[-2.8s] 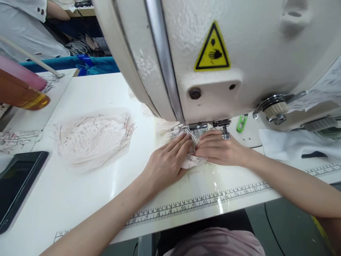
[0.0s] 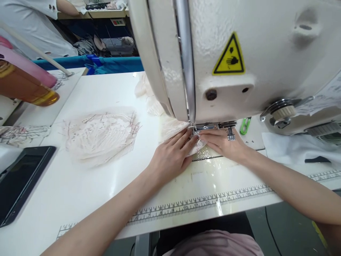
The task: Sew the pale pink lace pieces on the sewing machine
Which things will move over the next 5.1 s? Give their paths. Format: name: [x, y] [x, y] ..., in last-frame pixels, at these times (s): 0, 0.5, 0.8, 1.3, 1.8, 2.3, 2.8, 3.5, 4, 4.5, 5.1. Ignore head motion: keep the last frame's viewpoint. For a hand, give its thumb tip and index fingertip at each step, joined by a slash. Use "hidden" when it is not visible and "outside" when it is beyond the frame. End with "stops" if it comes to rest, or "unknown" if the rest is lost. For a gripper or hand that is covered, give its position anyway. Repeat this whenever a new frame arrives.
pale pink lace piece: [181, 135] [180, 133] [178, 131] [176, 130] [176, 130] [175, 131] [175, 129] [173, 130] [173, 129] [170, 129] [171, 127]
left hand: [192, 151]/[198, 137] [184, 150]/[194, 141] [183, 148]/[193, 139] [182, 149]/[190, 138] [188, 151]/[192, 137] [193, 151]/[196, 138] [191, 151]/[198, 141] [187, 148]/[191, 143] [187, 149]/[193, 139] [188, 148]/[192, 137] [193, 149]/[195, 137]
right hand: [207, 138]/[200, 141] [205, 141]/[194, 145] [201, 144]/[193, 150] [200, 145]/[192, 151] [202, 143]/[195, 148] [204, 139]/[201, 140] [208, 137]/[198, 138] [204, 143]/[193, 146] [205, 142]/[194, 147] [204, 141]/[195, 144] [210, 135]/[199, 137]

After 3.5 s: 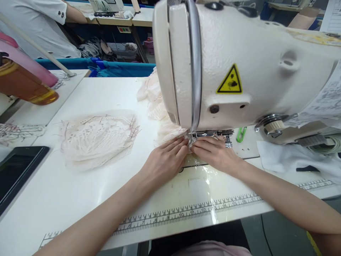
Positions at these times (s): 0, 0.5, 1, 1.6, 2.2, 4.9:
pale pink lace piece: [174, 135] [173, 134] [170, 134] [171, 132] [172, 134] [180, 131]
left hand: [186, 153]/[190, 148] [186, 155]/[192, 145] [187, 153]/[192, 142] [192, 155]/[194, 143] [190, 155]/[196, 145] [91, 122]/[106, 129]
right hand: [202, 149]/[191, 151] [203, 148]/[192, 152] [203, 147]/[193, 150] [208, 142]/[198, 143] [202, 143]/[200, 142] [206, 141]/[206, 141]

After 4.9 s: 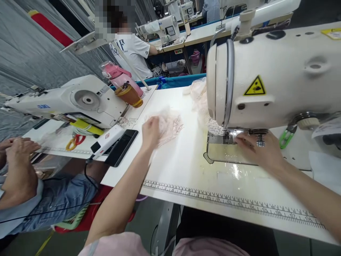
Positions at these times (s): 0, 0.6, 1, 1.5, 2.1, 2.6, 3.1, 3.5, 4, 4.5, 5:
pale pink lace piece: [164, 125] [225, 165] [218, 160] [215, 152] [214, 151] [215, 149] [220, 141] [219, 140] [220, 141] [220, 140] [218, 138]
left hand: [159, 116]/[165, 121] [230, 172]/[232, 163] [227, 158]/[230, 142] [223, 149]/[228, 137] [223, 149]/[228, 137] [209, 192]/[216, 170] [218, 148]/[223, 144] [212, 143]/[220, 149] [217, 149]/[228, 142] [219, 150]/[228, 140] [222, 149]/[229, 139]
right hand: [237, 138]/[238, 140] [242, 147]/[227, 146] [240, 145]/[232, 149] [238, 142]/[229, 144] [239, 142]/[230, 144] [242, 143]/[230, 146] [233, 148]/[229, 150] [234, 147]/[228, 150] [234, 146]/[228, 149] [237, 143]/[231, 148] [239, 143]/[234, 146]

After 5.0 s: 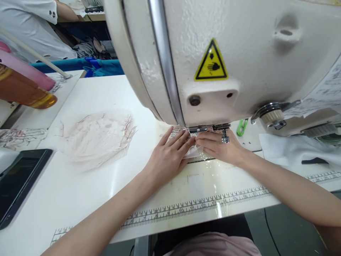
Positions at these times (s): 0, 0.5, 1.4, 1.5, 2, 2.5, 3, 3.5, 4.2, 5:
pale pink lace piece: [182, 141] [181, 139] [177, 135] [176, 135] [175, 135] [175, 134] [173, 133] [174, 133] [176, 140] [175, 138]
left hand: [189, 152]/[195, 138] [183, 155]/[194, 144] [185, 153]/[191, 139] [186, 153]/[191, 140] [189, 154]/[192, 141] [190, 154]/[191, 141] [188, 152]/[193, 146] [186, 149]/[189, 145] [185, 153]/[178, 161] [184, 158]/[192, 140]
right hand: [205, 140]/[201, 144] [202, 144]/[195, 146] [201, 145]/[192, 150] [201, 144]/[192, 149] [201, 144]/[196, 145] [202, 140]/[198, 138] [201, 140]/[196, 140] [201, 143]/[192, 146] [190, 158]/[191, 161] [193, 160]/[188, 162]

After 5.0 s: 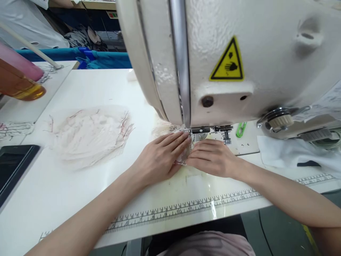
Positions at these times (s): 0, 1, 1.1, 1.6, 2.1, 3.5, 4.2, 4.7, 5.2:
pale pink lace piece: [175, 138] [181, 141] [181, 141] [182, 142] [176, 136] [168, 129] [170, 129] [168, 128] [168, 126]
left hand: [183, 158]/[192, 141] [184, 157]/[193, 139] [185, 157]/[192, 139] [188, 158]/[194, 138] [186, 155]/[193, 146] [184, 148]/[189, 139] stops
right hand: [193, 160]/[187, 163] [199, 151]/[194, 157] [201, 150]/[195, 156] [202, 143]/[204, 149] [201, 146]/[196, 150] [198, 140]/[191, 141] [198, 135]/[193, 138] [197, 145]/[192, 139] [197, 146]/[191, 140]

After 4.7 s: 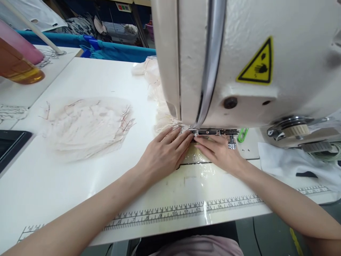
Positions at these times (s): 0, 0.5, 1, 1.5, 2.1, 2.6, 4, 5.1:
pale pink lace piece: [172, 127] [172, 124] [170, 123] [171, 120] [173, 129] stops
pale pink lace piece: [86, 127] [86, 127] [86, 127] [86, 127] [97, 125] hidden [189, 163] [191, 166]
left hand: [188, 149]/[193, 136] [187, 148]/[192, 136] [187, 148]/[191, 133] [177, 138]/[177, 131] [104, 128]/[106, 131] unknown
right hand: [199, 147]/[194, 140] [198, 147]/[193, 141] [196, 149]/[192, 137] [203, 142]/[203, 136] [204, 141]/[203, 139] [205, 141]/[203, 138] [201, 140]/[195, 136] [212, 139]/[202, 140]

